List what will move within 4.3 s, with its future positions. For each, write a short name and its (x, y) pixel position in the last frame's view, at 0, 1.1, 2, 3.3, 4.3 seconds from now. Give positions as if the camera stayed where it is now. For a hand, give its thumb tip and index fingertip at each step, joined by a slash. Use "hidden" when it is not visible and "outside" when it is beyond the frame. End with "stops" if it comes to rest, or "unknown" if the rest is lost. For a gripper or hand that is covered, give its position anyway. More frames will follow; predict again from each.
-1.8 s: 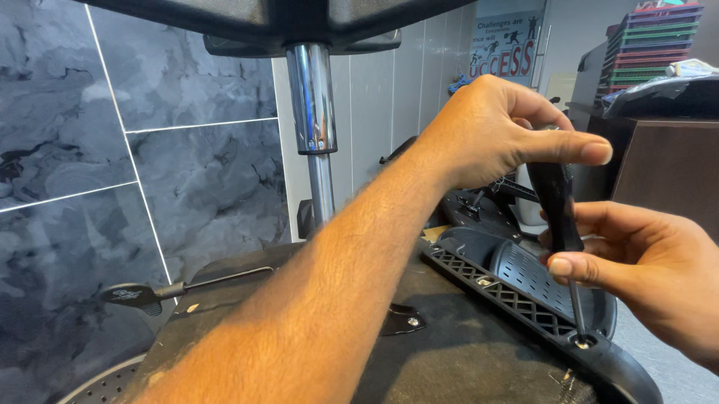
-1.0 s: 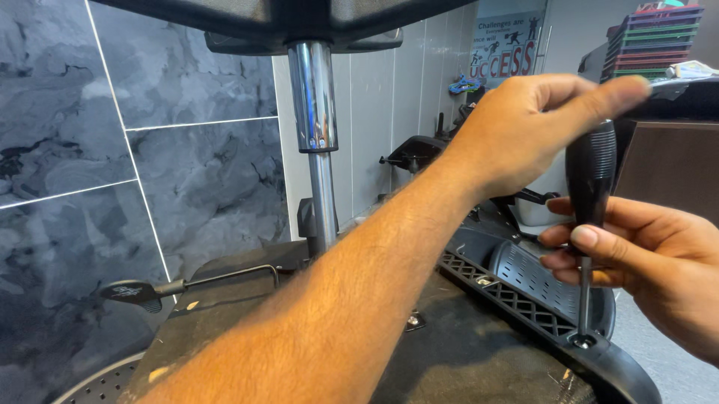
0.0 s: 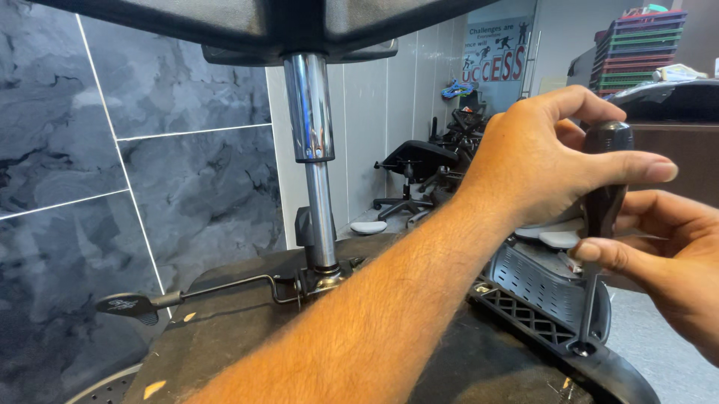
black-handled screwdriver: (600, 219) (609, 223) (603, 218) (581, 218) (592, 219)
left hand: (657, 172)/(617, 124) (661, 163)/(660, 118) (638, 129)/(648, 109) (623, 144)/(621, 126) (626, 169)/(606, 120)
right hand: (593, 245)/(591, 220) (612, 226)/(575, 218) (607, 232)/(576, 217) (584, 229)/(565, 217) (587, 250)/(580, 212)

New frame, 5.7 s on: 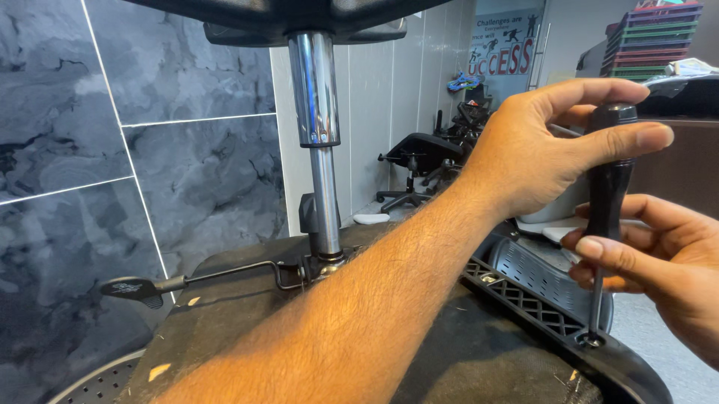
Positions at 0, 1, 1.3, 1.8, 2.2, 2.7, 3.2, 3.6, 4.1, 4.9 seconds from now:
black-handled screwdriver: (607, 206) (610, 209) (603, 202) (607, 205) (618, 209) (619, 209) (623, 211) (613, 213) stops
left hand: (634, 145)/(629, 107) (621, 130)/(658, 89) (612, 126)/(650, 81) (637, 145)/(635, 95) (638, 139)/(656, 95) (650, 154)/(655, 100) (667, 172)/(666, 104) (645, 144)/(656, 101) (641, 126)/(660, 84) (640, 150)/(636, 107)
right hand: (592, 242)/(591, 221) (619, 218)/(583, 213) (600, 227)/(585, 202) (592, 244)/(588, 214) (627, 228)/(584, 221) (605, 226)/(587, 217) (609, 237)/(610, 221) (634, 219)/(594, 218) (619, 219)/(586, 214) (639, 203)/(580, 200)

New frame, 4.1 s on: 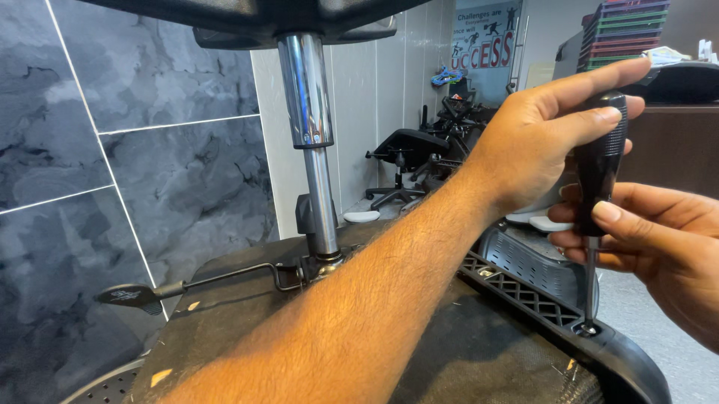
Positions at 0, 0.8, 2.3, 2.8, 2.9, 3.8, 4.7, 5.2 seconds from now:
black-handled screwdriver: (597, 194) (595, 198) (607, 197) (607, 194) (603, 194) (544, 176) (551, 183) (544, 184)
left hand: (625, 109)/(641, 67) (624, 133)/(619, 91) (639, 144)/(624, 87) (658, 141)/(633, 83) (663, 148)/(626, 88) (607, 91)/(556, 65) (626, 110)/(580, 70) (612, 107)/(572, 72)
right hand: (606, 203)/(574, 199) (625, 186)/(568, 186) (619, 194)/(587, 190) (650, 190)/(576, 203) (600, 205)/(570, 195) (583, 339)/(601, 337) (586, 332)/(614, 337) (562, 319)/(585, 322)

